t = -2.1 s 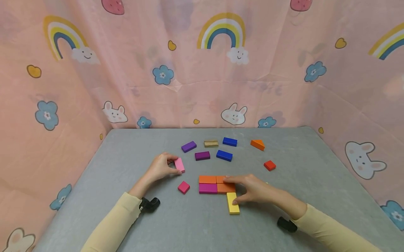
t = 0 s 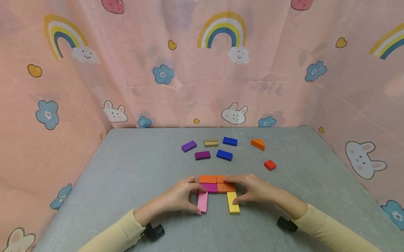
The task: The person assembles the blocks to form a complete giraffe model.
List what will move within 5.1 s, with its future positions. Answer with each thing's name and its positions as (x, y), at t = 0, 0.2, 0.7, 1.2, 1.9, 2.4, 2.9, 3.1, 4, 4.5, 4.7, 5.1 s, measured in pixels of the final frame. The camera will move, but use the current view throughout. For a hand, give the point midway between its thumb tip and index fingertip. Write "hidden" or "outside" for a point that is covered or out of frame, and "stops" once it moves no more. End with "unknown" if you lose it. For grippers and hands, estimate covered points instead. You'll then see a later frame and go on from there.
dark pink square block: (184, 187) (184, 187) (184, 187) (184, 187) (184, 187) (184, 187) (184, 187) (184, 187) (184, 186) (184, 187) (186, 189) (193, 197)
left hand: (210, 202) (210, 203) (208, 203) (209, 203) (209, 203) (209, 203) (204, 193) (196, 186) (191, 187) (191, 187) (192, 189) (198, 195)

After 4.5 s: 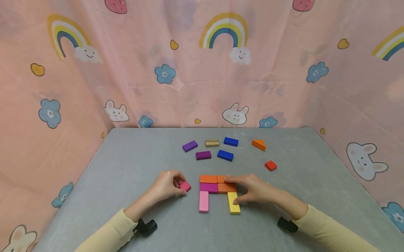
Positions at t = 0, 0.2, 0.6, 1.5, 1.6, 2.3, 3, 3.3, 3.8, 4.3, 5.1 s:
dark pink square block: (185, 186) (187, 188) (193, 196) (203, 216) stops
left hand: (192, 187) (193, 188) (199, 195) (209, 214) (209, 215) (205, 216) (204, 215) (204, 215) (205, 216) (205, 210) (214, 191)

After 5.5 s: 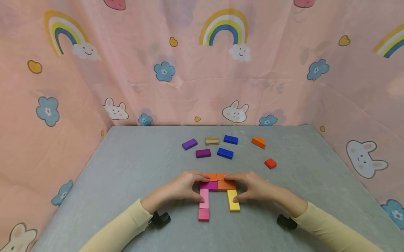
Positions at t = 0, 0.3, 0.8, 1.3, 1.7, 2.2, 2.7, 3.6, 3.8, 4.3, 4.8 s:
lime green square block: hidden hidden (266, 187) (266, 187) (265, 186) (263, 186) (253, 193) (238, 208) (236, 211) (237, 215) (239, 215)
right hand: (233, 188) (235, 184) (258, 177) (269, 184) (270, 186) (269, 187) (259, 193) (245, 207) (243, 210) (244, 213) (246, 214)

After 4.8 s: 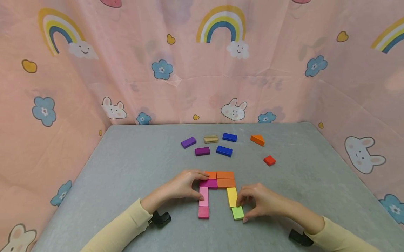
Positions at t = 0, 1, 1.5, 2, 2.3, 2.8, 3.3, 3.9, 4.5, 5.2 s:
right hand: (246, 212) (248, 212) (247, 212) (247, 212) (247, 212) (247, 212) (247, 199) (239, 162) (234, 152) (229, 151)

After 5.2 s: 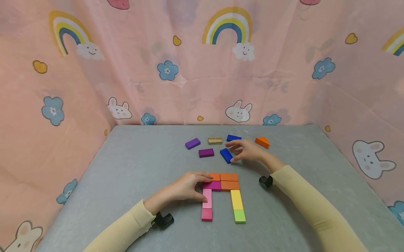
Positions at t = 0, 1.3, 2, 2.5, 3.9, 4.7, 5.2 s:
blue rectangular block: (227, 155) (244, 165) (246, 179) stops
right hand: (233, 153) (248, 165) (251, 178) (249, 180) (252, 152) (245, 139) (244, 143)

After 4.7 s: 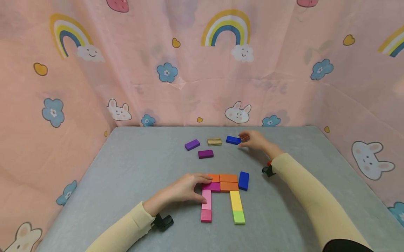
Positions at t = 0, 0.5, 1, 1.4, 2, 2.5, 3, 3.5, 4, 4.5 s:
blue rectangular block: (234, 140) (233, 142) (231, 144) (231, 144) (232, 144) (236, 147) (243, 154) (246, 162) stops
right hand: (244, 140) (243, 144) (242, 146) (239, 142) (238, 142) (241, 145) (248, 153) (252, 161) stops

